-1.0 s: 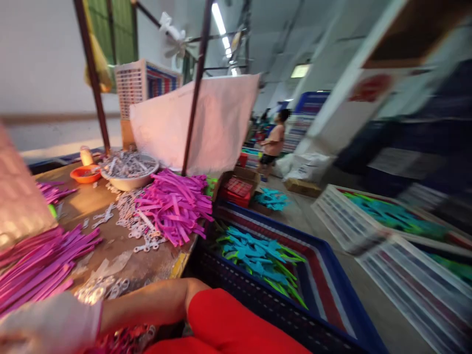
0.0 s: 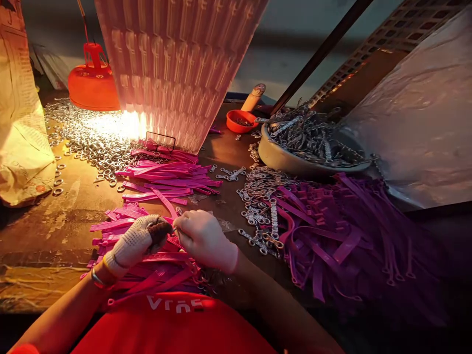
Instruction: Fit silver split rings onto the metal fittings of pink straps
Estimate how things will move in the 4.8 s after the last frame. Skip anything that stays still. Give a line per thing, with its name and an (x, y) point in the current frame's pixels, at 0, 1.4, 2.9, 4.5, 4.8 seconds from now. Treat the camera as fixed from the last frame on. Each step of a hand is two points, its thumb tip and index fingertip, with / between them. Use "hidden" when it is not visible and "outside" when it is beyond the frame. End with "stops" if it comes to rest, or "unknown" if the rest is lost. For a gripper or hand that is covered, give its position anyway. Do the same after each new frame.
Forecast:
pink strap: hidden (153, 197) (157, 225) hidden hidden
silver metal fitting: hidden hidden hidden (218, 220) (203, 225)
left hand: (171, 224)/(165, 238) (158, 212)/(165, 215) (168, 247)/(163, 253) (189, 249)/(189, 218) unknown
right hand: (177, 227)/(175, 230) (172, 188)/(173, 191) (175, 232)/(172, 230) (220, 220)/(216, 215) (172, 242)/(163, 233)

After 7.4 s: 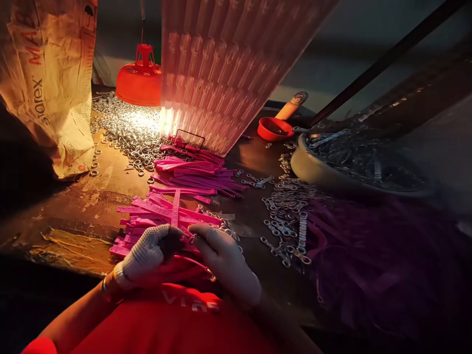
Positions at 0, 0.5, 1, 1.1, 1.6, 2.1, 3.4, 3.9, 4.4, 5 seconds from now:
pink strap: (176, 209) (153, 205) hidden hidden hidden hidden hidden hidden hidden hidden
pink strap: hidden hidden hidden (198, 195) (193, 205) (206, 231) hidden hidden hidden hidden
left hand: (177, 243)/(184, 242) (124, 198)/(132, 191) unknown
right hand: (195, 237)/(188, 229) (212, 246)/(204, 238) (211, 248)/(205, 240) (215, 240)/(208, 231) (210, 226)/(204, 220) (212, 242)/(212, 232) (213, 242)/(208, 238) (204, 229)/(201, 219) (203, 234)/(195, 231) (242, 221)/(233, 217)

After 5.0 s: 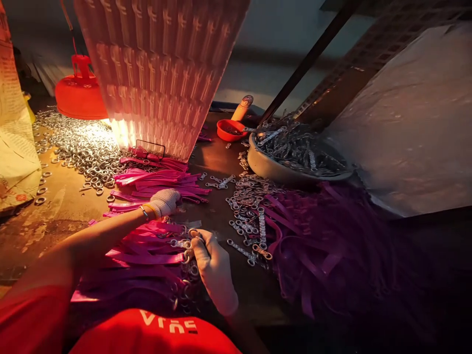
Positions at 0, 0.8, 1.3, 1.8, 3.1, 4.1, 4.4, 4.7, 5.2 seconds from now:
pink strap: (184, 197) (146, 210) (143, 213) (145, 227) hidden hidden hidden hidden hidden
handful of silver split rings: hidden hidden hidden hidden hidden hidden (109, 239) (139, 248) (133, 268)
left hand: (177, 205)/(177, 203) (161, 236)/(149, 247) (152, 256)/(154, 264) (154, 264)/(155, 269) (161, 251)/(157, 261) (124, 249)/(130, 248) (126, 226)/(133, 222) (153, 234)/(161, 223) (149, 243)/(156, 246)
right hand: (197, 238)/(190, 233) (165, 237)/(159, 231) (162, 244)/(159, 235) (163, 261)/(164, 257) (166, 252)/(163, 242) (169, 278)/(182, 269) (226, 215)/(226, 215) (235, 203)/(231, 199) (234, 207)/(230, 201)

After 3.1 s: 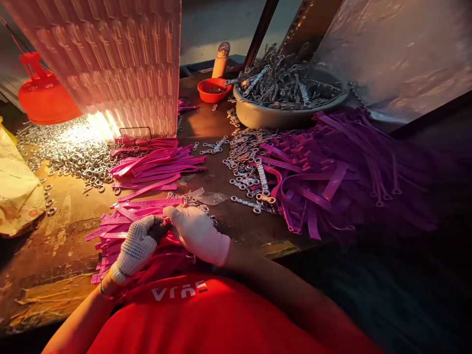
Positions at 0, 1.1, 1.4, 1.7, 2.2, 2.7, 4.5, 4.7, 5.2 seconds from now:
handful of silver split rings: hidden hidden (119, 227) (148, 226) (148, 244) (148, 246) hidden hidden hidden
silver metal fitting: hidden hidden hidden hidden (226, 166) (216, 169) hidden (201, 184) (180, 185)
left hand: (168, 223)/(168, 233) (136, 231)/(141, 230) (131, 212)/(137, 208) (157, 212)/(163, 201) (155, 220)/(163, 221) (154, 221)/(159, 228) (176, 182)/(178, 179) (176, 185)/(180, 177) (176, 185)/(177, 182)
right hand: (174, 223)/(169, 217) (182, 244)/(192, 234) (222, 177)/(224, 177) (231, 164)/(227, 163) (231, 169)/(226, 164) (219, 171)/(214, 168) unknown

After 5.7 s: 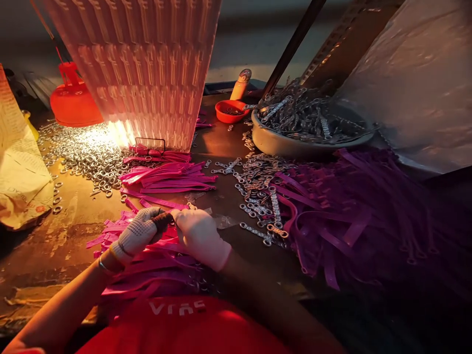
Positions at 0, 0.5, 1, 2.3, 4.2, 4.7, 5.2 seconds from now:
pink strap: (153, 201) (146, 206) (143, 206) (147, 220) hidden hidden hidden
pink strap: hidden hidden hidden hidden (173, 210) (146, 212) (147, 213)
silver metal fitting: hidden hidden hidden (226, 176) (189, 207) (185, 212) (184, 215)
left hand: (172, 214)/(165, 228) (164, 235)/(167, 239) (163, 241)/(166, 246) (158, 227)/(161, 242) (175, 203)/(172, 206) (171, 224)/(164, 234) (167, 233)/(168, 239)
right hand: (177, 222)/(173, 219) (174, 227)/(169, 222) (168, 242)/(175, 235) (210, 192)/(204, 189) (188, 209)/(186, 208) (178, 224)/(174, 221) (171, 235)/(175, 226)

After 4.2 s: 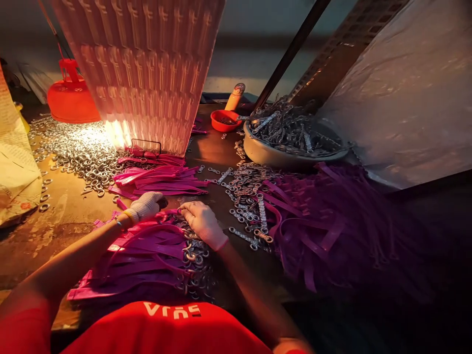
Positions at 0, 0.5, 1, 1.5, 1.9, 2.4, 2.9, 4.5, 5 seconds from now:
pink strap: (166, 211) (138, 212) (140, 213) (126, 247) hidden hidden hidden hidden hidden
silver metal fitting: hidden hidden hidden hidden (219, 182) (179, 222) (160, 235) (215, 196) (209, 190)
left hand: (167, 204)/(164, 208) (164, 225)/(156, 235) (159, 234)/(159, 240) (132, 222)/(136, 220) (151, 219)/(162, 218) (147, 224)/(153, 221) (155, 242)/(149, 255) unknown
right hand: (180, 211)/(178, 210) (170, 225)/(166, 222) (162, 236)/(167, 227) (174, 240)/(182, 237) (225, 186)/(224, 184) (178, 222)/(172, 212) (164, 241)/(158, 226) (218, 198)/(210, 203) (208, 192)/(205, 186)

